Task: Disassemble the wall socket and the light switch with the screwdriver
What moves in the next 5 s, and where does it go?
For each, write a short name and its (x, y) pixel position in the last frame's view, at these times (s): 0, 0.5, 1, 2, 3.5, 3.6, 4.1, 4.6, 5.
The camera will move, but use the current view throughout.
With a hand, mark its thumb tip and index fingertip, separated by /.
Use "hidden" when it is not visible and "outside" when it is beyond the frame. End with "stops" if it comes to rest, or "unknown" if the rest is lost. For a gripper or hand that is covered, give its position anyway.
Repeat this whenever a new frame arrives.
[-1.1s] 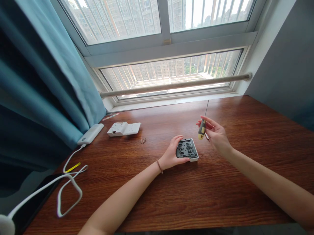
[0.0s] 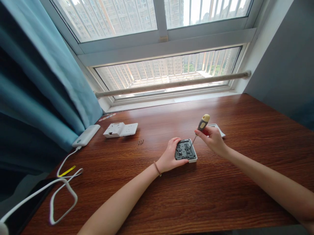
yellow and grey screwdriver: (200, 128) (194, 133) (197, 133) stops
right hand: (195, 132)/(197, 134) (196, 138)/(195, 119) (197, 136)/(198, 120) (200, 130)/(202, 118) (205, 126)/(201, 116) (206, 126)/(201, 116) (205, 127)/(201, 120) (203, 128)/(201, 120) (202, 129)/(200, 119)

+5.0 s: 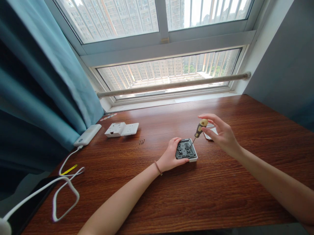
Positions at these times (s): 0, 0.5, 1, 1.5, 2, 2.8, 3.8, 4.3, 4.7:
right hand: (203, 128)/(201, 118) (202, 128)/(202, 118) (203, 128)/(205, 120) (203, 127)/(205, 120) (204, 126)/(205, 118) (203, 128)/(203, 122) (205, 127)/(204, 118) (207, 125)/(207, 115) (202, 128)/(206, 118)

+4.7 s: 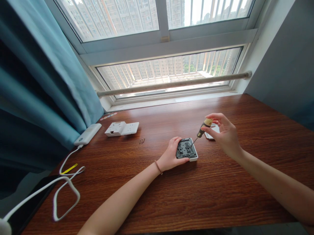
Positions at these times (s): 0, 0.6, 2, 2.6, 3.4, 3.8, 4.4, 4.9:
yellow and grey screwdriver: (202, 131) (199, 131) (201, 130) (202, 132) (200, 129) (205, 126) (212, 144) (213, 144)
right hand: (203, 127)/(207, 117) (204, 128)/(204, 117) (205, 128)/(205, 120) (205, 129)/(209, 120) (206, 126)/(206, 115) (207, 125)/(211, 110) (196, 144)/(196, 146) (197, 142)/(197, 146)

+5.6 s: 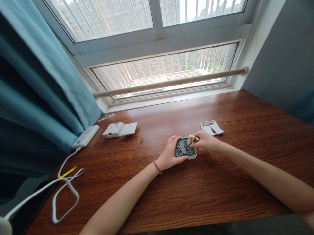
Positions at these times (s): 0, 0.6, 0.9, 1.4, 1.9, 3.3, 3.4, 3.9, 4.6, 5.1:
yellow and grey screwdriver: (202, 142) (203, 143) (204, 144) (205, 148) stops
small metal screw: (190, 146) (190, 145) (190, 145) (188, 145) (185, 147) (141, 140) (141, 140) (140, 141) stops
left hand: (188, 159)/(183, 138) (188, 159)/(183, 138) (187, 159)/(183, 138) (184, 152)/(182, 142) (183, 150)/(183, 150) (144, 142)/(141, 144) (144, 142)/(141, 144) (142, 142)/(141, 145) (140, 141)/(132, 139) (139, 142)/(135, 139)
right hand: (192, 147)/(192, 146) (190, 146)/(191, 145) (190, 144)/(192, 144) (190, 145)/(191, 145) (188, 146)/(192, 148) (189, 140)/(188, 140) stops

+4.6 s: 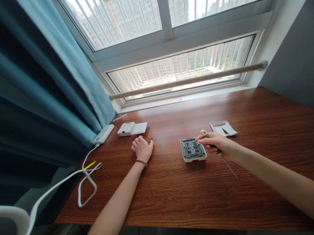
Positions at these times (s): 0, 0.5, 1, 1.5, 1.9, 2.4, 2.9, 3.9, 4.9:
yellow and grey screwdriver: (216, 149) (216, 150) (216, 148) (220, 143) (218, 147) stops
dark grey switch mechanism: (193, 149) (193, 149) (193, 149) (193, 149) (193, 149) (193, 148) (193, 149) (192, 151) (193, 155)
white switch back box: (194, 157) (194, 157) (194, 157) (194, 157) (199, 157) (198, 156) (198, 160) (198, 168) (197, 176)
left hand: (150, 140)/(143, 138) (149, 141)/(146, 138) (150, 141)/(145, 138) (167, 148)/(163, 140) (192, 160)/(186, 138) (193, 159)/(188, 138) (193, 159)/(187, 138) (192, 162)/(186, 140) (195, 169)/(186, 144)
right hand: (198, 141)/(198, 142) (198, 142)/(198, 143) (198, 138)/(200, 141) (209, 134)/(213, 134) (210, 141)/(209, 139) (211, 141)/(210, 140) (210, 141)/(210, 140) (211, 142)/(211, 134) (203, 159)/(200, 153)

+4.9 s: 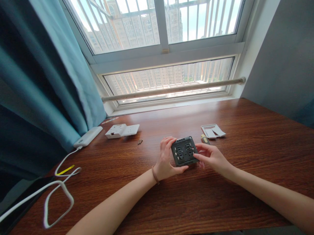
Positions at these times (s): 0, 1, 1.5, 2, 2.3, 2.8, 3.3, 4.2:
dark grey switch mechanism: (184, 151) (193, 138) (188, 148) (187, 151) (188, 152) (192, 153) hidden hidden
white switch back box: (185, 154) (166, 138) (165, 136) (169, 137) (172, 140) (181, 146) (184, 152) (188, 149)
left hand: (187, 168)/(177, 141) (170, 141)/(157, 134) (165, 138)/(156, 134) (173, 143)/(160, 133) (177, 148)/(163, 133) (184, 161)/(169, 138) (192, 180)/(166, 140) (192, 170)/(172, 141)
right hand: (194, 155)/(191, 150) (200, 142)/(199, 142) (194, 150)/(195, 151) (193, 152)/(193, 153) (194, 152)/(192, 153) (195, 151)/(192, 149) (195, 152)/(196, 163) (196, 158)/(193, 156)

